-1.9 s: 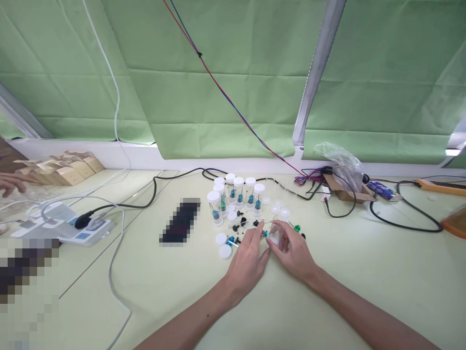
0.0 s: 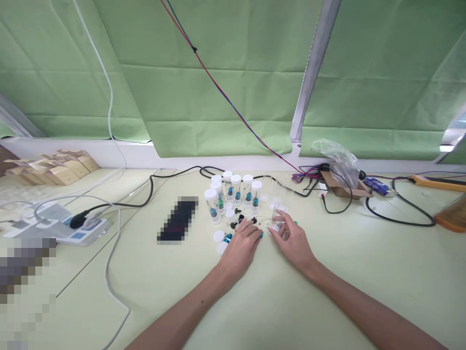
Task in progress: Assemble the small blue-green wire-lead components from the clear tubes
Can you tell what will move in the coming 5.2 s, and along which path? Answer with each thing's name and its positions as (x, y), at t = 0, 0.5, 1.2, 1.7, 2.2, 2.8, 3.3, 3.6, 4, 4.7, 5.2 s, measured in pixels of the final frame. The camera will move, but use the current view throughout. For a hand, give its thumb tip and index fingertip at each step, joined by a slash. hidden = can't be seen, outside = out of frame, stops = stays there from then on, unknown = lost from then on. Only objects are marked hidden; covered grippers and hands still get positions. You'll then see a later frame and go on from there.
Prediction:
blue-green metallic component: (228, 237) (228, 237) (228, 237) (228, 237) (228, 237) (228, 237) (228, 237) hidden hidden hidden (243, 233)
left hand: (260, 237)/(268, 238) (260, 239)/(266, 241) (260, 240)/(261, 244) (258, 239)/(264, 239) (257, 243)/(265, 241) (259, 246)/(266, 241) (262, 241)/(265, 235) (243, 228)/(244, 228) (237, 233)/(236, 233) (244, 230)/(244, 234) (250, 231)/(249, 233)
right hand: (273, 228)/(275, 212) (273, 228)/(275, 212) (283, 231)/(283, 230) (267, 243)/(261, 232) (268, 246)/(262, 240) (268, 246)/(262, 243) stops

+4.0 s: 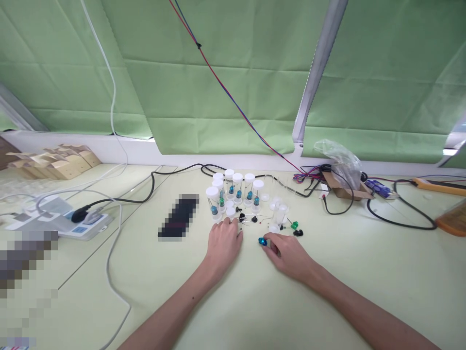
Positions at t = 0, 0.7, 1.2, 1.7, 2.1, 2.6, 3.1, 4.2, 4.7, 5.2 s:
left hand: (237, 231)/(237, 231) (245, 229)/(244, 233) (250, 229)/(249, 231) (251, 229)/(252, 228) (246, 238)/(252, 223) (247, 234)/(252, 229) (248, 230)/(252, 232) (250, 229)/(252, 231) (250, 224)/(254, 226) (250, 223)/(255, 224)

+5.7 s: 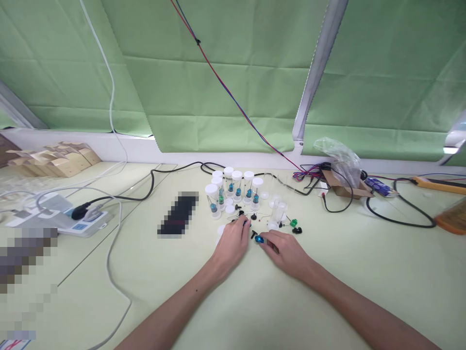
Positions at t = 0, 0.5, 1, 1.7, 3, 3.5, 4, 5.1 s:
blue-green metallic component: (259, 239) (260, 239) (260, 238) (262, 236) (253, 229) (261, 238) hidden (270, 278)
left hand: (250, 221)/(251, 230) (249, 226)/(254, 231) (249, 228)/(254, 235) (256, 227)/(259, 225) (256, 229)/(260, 228) (261, 242)/(270, 235) (272, 264)/(278, 263) (274, 274)/(274, 277)
right hand: (264, 243)/(259, 241) (264, 243)/(259, 241) (264, 243)/(258, 241) (265, 241)/(259, 237) (274, 232)/(272, 234) (265, 236)/(257, 230) (256, 227)/(248, 227) (237, 231)/(239, 236)

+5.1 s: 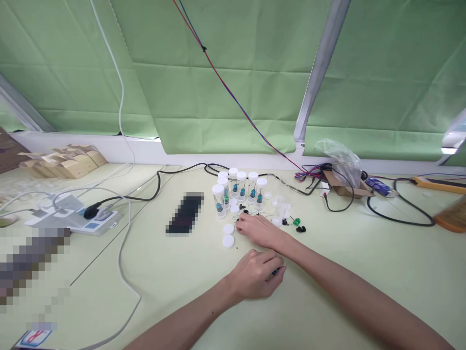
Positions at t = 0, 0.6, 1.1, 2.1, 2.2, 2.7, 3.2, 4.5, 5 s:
blue-green metallic component: (275, 272) (276, 277) (277, 279) (257, 230) (259, 231) (264, 235) stops
left hand: (280, 268)/(280, 272) (282, 273)/(282, 277) (283, 276)/(282, 279) (266, 231)/(263, 231) (267, 232)/(265, 231) (273, 239)/(271, 237) (268, 235)/(270, 236) (268, 234)/(263, 234) (269, 236)/(263, 236)
right hand: (242, 229)/(244, 234) (239, 235)/(241, 239) (240, 243)/(242, 250) (269, 226)/(267, 229) (269, 225)/(267, 229) (266, 227)/(265, 232) (266, 227)/(264, 233) (274, 224)/(268, 223) (273, 229)/(271, 221)

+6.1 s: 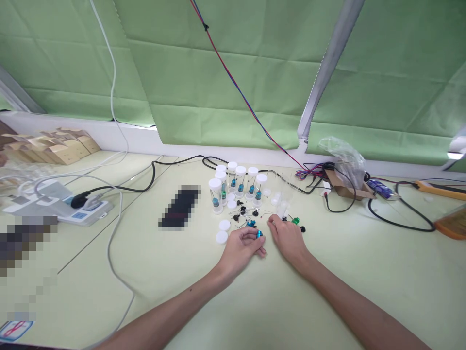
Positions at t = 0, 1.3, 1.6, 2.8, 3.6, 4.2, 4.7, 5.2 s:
right hand: (271, 222)/(271, 224) (261, 227)/(263, 229) (260, 228)/(262, 229) (261, 228)/(262, 230) (261, 227)/(262, 229) (266, 224)/(263, 223) (265, 230)/(255, 220) (265, 233)/(252, 222)

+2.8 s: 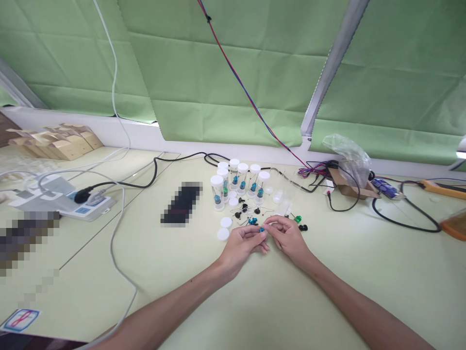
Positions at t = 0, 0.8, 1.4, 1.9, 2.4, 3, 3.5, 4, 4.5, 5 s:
blue-green metallic component: (261, 229) (262, 229) (261, 229) (261, 231) (263, 232) (261, 231) (264, 237) stops
left hand: (268, 233)/(270, 233) (269, 233)/(269, 233) (268, 232)/(266, 232) (267, 233)/(268, 233) (269, 234)/(270, 236) (267, 234)/(268, 234) (272, 240)/(270, 241) stops
right hand: (263, 225)/(264, 227) (263, 225)/(264, 226) (268, 221)/(265, 221) (266, 228)/(257, 217) (267, 231)/(254, 219) (267, 230)/(255, 220) (267, 222)/(255, 214) (261, 214)/(247, 211) (254, 206)/(248, 214) (249, 205)/(245, 209)

